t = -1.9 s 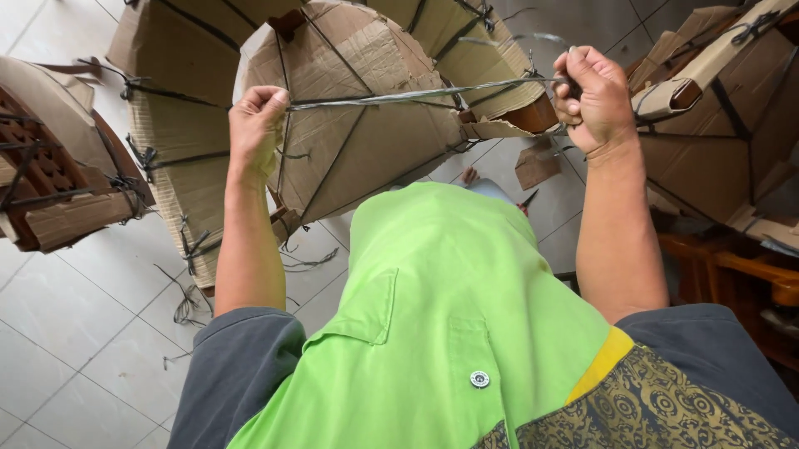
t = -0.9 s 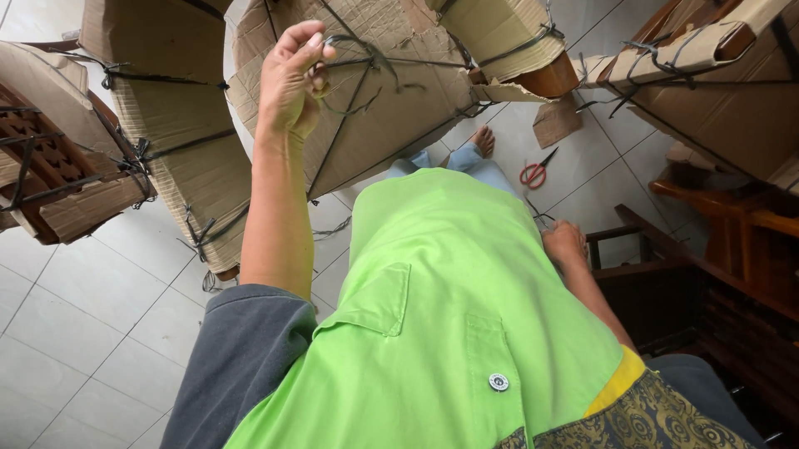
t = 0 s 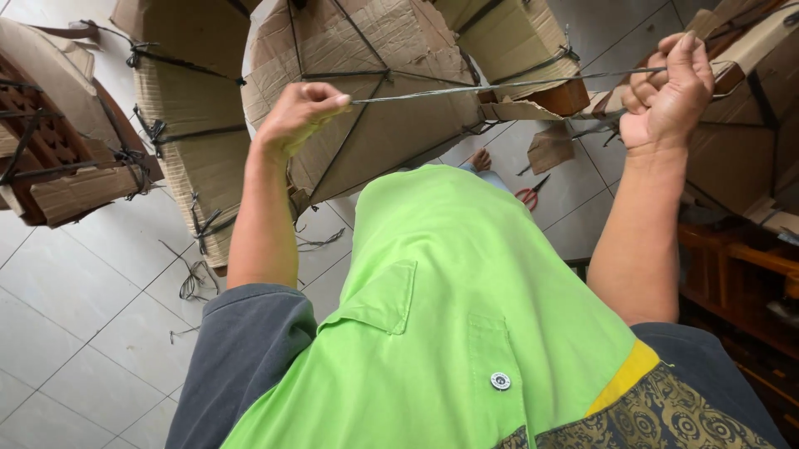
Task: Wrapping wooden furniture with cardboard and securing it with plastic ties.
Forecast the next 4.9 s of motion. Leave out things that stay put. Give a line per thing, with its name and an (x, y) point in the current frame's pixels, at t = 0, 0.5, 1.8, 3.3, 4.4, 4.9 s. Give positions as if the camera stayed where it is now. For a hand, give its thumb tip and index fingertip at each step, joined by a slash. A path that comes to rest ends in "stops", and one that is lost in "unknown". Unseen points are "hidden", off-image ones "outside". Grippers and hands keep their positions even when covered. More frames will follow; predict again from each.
grey plastic tie string: (487, 87) (486, 77) (575, 24) outside outside outside
left hand: (352, 98)/(344, 108) (311, 58)/(299, 76) (450, 48)/(456, 65) (499, 27)/(508, 32) outside/(550, 36) outside/(540, 33)
right hand: (684, 33)/(662, 49) (716, 63)/(700, 68) outside outside/(597, 14) outside outside

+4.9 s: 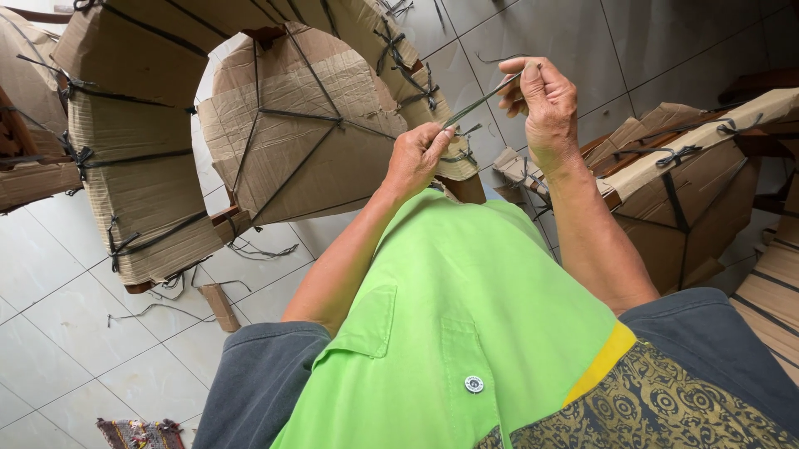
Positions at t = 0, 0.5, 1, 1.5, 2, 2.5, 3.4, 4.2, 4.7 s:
grey plastic tie string: (477, 104) (479, 104) (469, 105) (454, 116) (472, 113) (452, 127) (447, 134) (452, 132) (458, 135)
left hand: (451, 130)/(434, 154) (451, 121)/(456, 128) (443, 109)/(442, 138) (449, 110)/(452, 138) (443, 120)/(447, 133) (457, 127)/(458, 136) (437, 141)/(434, 133) (430, 134)/(415, 157) (414, 124)/(424, 142)
right hand: (526, 65)/(501, 71) (524, 78)/(513, 88) (503, 97)/(503, 105) (455, 121)/(451, 106) (513, 84)/(508, 91) (466, 145)/(457, 110) (460, 133)/(456, 141) (473, 127)/(478, 129) (490, 123)/(493, 138)

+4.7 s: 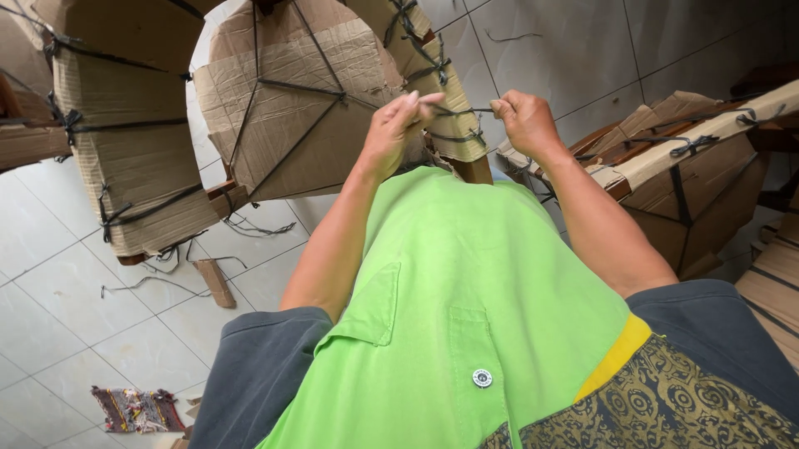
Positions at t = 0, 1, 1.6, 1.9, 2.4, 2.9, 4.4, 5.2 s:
grey plastic tie string: (462, 111) (456, 104) (475, 101) (473, 96) (457, 97) (460, 102) (451, 111) (465, 112)
left hand: (417, 97)/(426, 117) (472, 118)/(460, 124) (475, 103)/(456, 119) (470, 103)/(461, 118) (457, 87)/(455, 96) (451, 118)/(457, 75) (441, 116)/(434, 123) (434, 119)/(429, 125)
right hand: (495, 101)/(498, 117) (471, 106)/(467, 106) (502, 84)/(507, 80) (491, 94)/(488, 62) (461, 108)/(468, 92) (469, 96)/(473, 99) (468, 106)/(465, 107) (503, 107)/(515, 119)

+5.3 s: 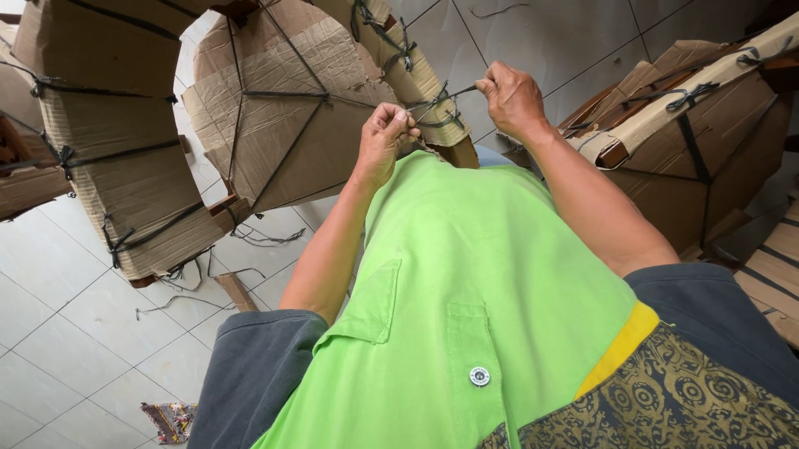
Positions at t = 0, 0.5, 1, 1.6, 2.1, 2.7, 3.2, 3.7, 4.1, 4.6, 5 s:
cardboard-wrapped round-back wooden chair: (247, 100) (247, 100) (247, 100) (242, 105) (248, 101) (254, 50) (236, 14) (268, 47) (276, 74) (343, 108) (282, 252)
left hand: (405, 111)/(402, 118) (379, 107)/(380, 106) (414, 107)/(413, 107) (346, 226)/(347, 229) (309, 101)/(305, 100) outside outside outside outside outside (299, 64)/(279, 46)
right hand: (480, 82)/(494, 91) (512, 61)/(512, 64) (443, 112)/(444, 79) (436, 125)/(444, 92) (442, 117)/(449, 87) (444, 105)/(445, 77) (428, 36)/(424, 6) (451, 89)/(469, 55) (473, 193)/(471, 188) (461, 253)/(455, 246) (455, 291)/(453, 288)

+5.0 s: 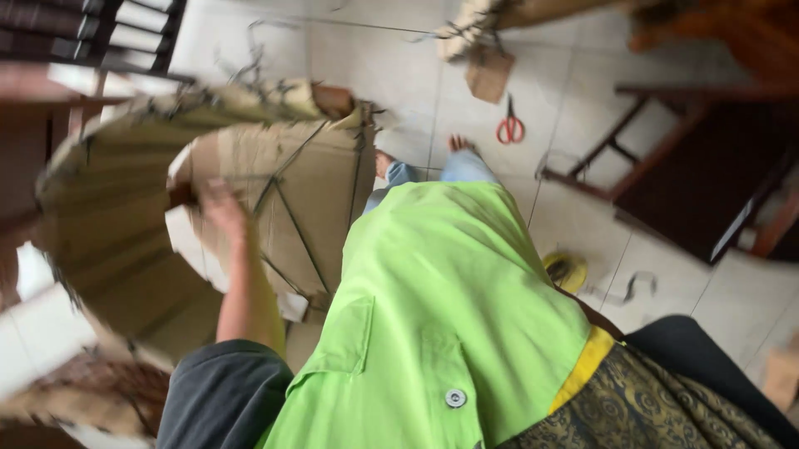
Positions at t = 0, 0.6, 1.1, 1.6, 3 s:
left hand: (233, 181)/(214, 184) (464, 313)/(466, 312) (476, 325)/(476, 322) (444, 367)/(445, 360) (424, 448)/(424, 438)
right hand: (517, 214)/(514, 212) (518, 126)/(517, 123) (473, 210)/(472, 204) (436, 268)/(436, 258) (381, 343)/(384, 331)

